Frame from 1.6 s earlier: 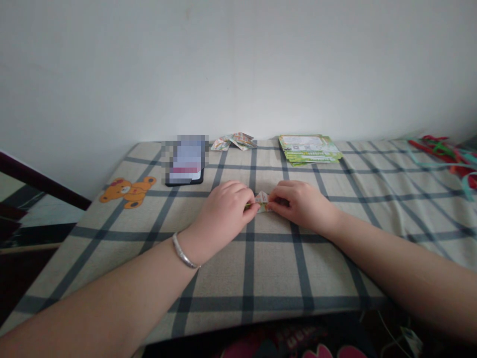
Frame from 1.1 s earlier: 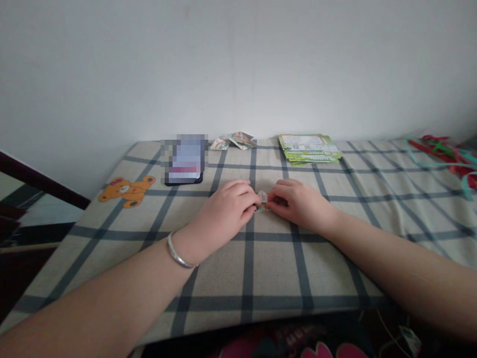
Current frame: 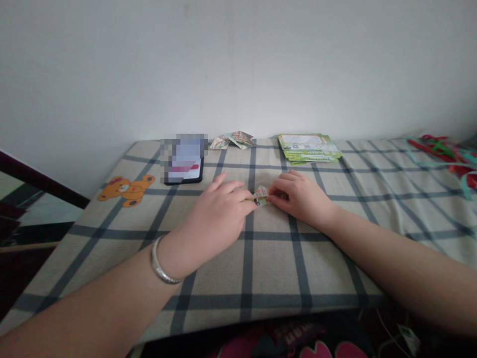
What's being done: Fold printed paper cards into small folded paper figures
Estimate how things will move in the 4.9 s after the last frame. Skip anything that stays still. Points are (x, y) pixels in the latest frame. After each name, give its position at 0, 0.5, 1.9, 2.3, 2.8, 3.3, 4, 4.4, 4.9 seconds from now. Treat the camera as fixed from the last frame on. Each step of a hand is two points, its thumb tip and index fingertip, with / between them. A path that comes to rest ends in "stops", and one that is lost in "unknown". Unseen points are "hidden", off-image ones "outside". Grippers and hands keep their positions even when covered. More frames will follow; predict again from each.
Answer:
left hand: (244, 210)/(257, 210) (239, 209)/(247, 214) (248, 217)/(261, 210) (246, 217)/(258, 211) (244, 213)/(248, 214) (246, 210)/(245, 215) (248, 209)/(257, 192) (251, 211)/(263, 192) (249, 205)/(265, 190)
right hand: (270, 197)/(272, 198) (271, 198)/(273, 198) (278, 206)/(272, 209) (288, 204)/(280, 207) (297, 201)/(292, 205) (285, 200)/(284, 190) (274, 203)/(271, 200) stops

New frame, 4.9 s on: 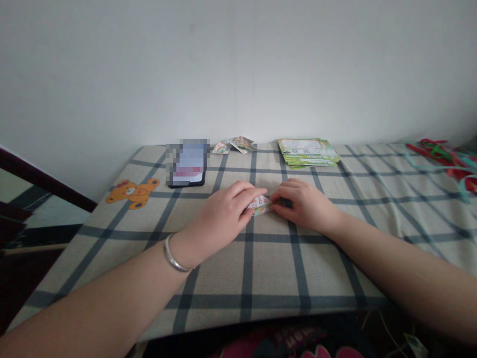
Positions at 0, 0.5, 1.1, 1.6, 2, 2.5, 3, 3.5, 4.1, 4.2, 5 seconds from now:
small folded printed paper: (260, 204) (260, 207) (255, 207) (250, 203) (250, 203) (256, 209) (257, 211) (256, 213) (256, 211) (256, 210) (255, 206)
left hand: (250, 207)/(265, 192) (253, 210)/(267, 197) (258, 210)/(255, 212) (256, 205)/(253, 208) (257, 205)/(254, 210) (259, 208)/(256, 214) (260, 211)/(258, 215) (262, 213)/(260, 215) (261, 209)/(260, 215) (260, 209)/(260, 214) (257, 207)/(257, 209)

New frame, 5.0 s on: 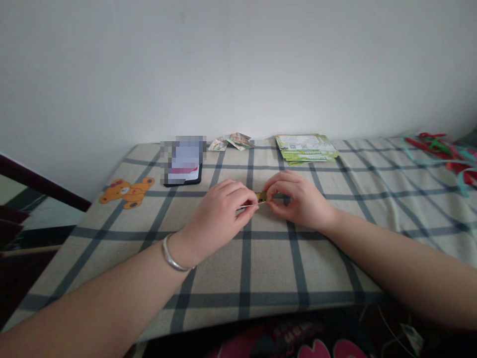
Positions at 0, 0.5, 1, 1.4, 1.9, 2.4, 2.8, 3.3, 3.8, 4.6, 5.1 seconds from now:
small folded printed paper: (253, 204) (255, 204) (257, 197) (258, 204) (258, 197) (259, 195) (260, 193) (258, 195) (250, 188) (254, 198) (257, 195)
left hand: (254, 204)/(254, 207) (252, 205)/(254, 208) (249, 201)/(248, 202) (253, 206)/(252, 209) (249, 201)/(245, 204) (248, 200)/(242, 206) (247, 198)/(242, 202) (248, 202)/(250, 198) (242, 197)/(245, 175) (248, 202)/(259, 191) (248, 204)/(259, 184)
right hand: (270, 201)/(270, 203) (268, 203)/(268, 205) (270, 199)/(271, 200) (268, 205)/(269, 206) (271, 200)/(273, 202) (272, 197)/(272, 197) (273, 194)/(273, 195) (276, 196)/(273, 197) (272, 198)/(269, 198) (260, 227)/(258, 196) (271, 205)/(262, 199)

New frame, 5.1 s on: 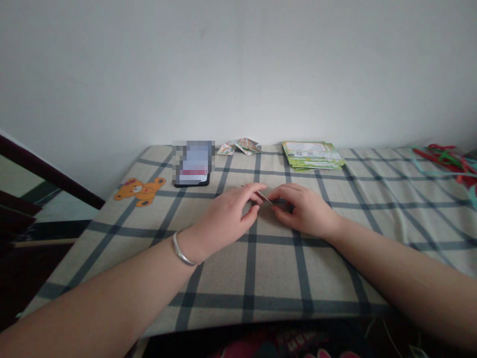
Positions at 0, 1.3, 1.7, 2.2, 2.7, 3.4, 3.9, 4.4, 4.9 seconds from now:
left hand: (255, 207)/(266, 189) (256, 206)/(261, 203) (255, 203)/(260, 201) (255, 202)/(260, 200) (256, 200)/(258, 194) (256, 200)/(259, 195) (258, 203)/(263, 201) stops
right hand: (277, 209)/(269, 203) (276, 203)/(277, 200) (277, 200)/(277, 199) (277, 200)/(274, 196) (277, 198)/(275, 193) (275, 198)/(273, 196) (276, 197)/(274, 197) (275, 201)/(273, 203) (272, 204)/(271, 203)

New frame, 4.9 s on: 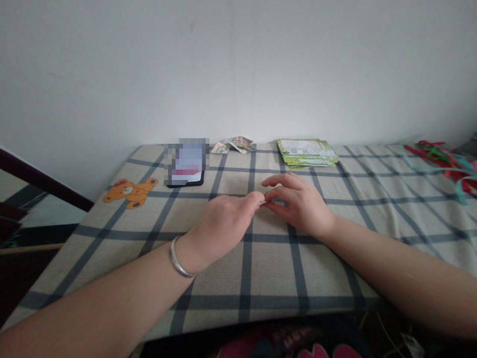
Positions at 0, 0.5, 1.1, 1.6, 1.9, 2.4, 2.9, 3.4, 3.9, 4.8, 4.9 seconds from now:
small folded printed paper: (263, 203) (264, 202) (264, 199) (260, 204) (257, 198) (261, 188) (254, 205) stops
left hand: (256, 207)/(260, 202) (255, 207)/(259, 202) (256, 205)/(258, 204) (257, 207)/(257, 207) (253, 202)/(248, 208) (246, 194)/(245, 200) (255, 208)/(252, 211) stops
right hand: (267, 203)/(266, 202) (268, 201)/(273, 200) (268, 204)/(267, 195) (268, 207)/(275, 209) (269, 203)/(276, 206) (277, 193)/(281, 197) (268, 208)/(272, 210) (269, 204)/(271, 210) stops

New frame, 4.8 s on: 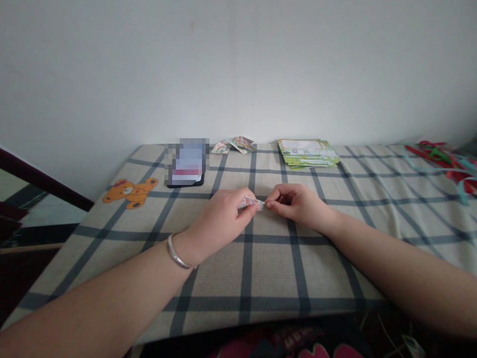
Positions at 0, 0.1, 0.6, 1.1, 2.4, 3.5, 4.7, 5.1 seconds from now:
small folded printed paper: (253, 202) (253, 202) (252, 201) (253, 201) (262, 196) (269, 197) stops
left hand: (256, 205)/(254, 209) (256, 206)/(254, 209) (256, 204)/(252, 210) (254, 204)/(251, 210) (254, 203)/(252, 206) (251, 197)/(249, 196) (253, 201)/(254, 205) (255, 203)/(251, 209)

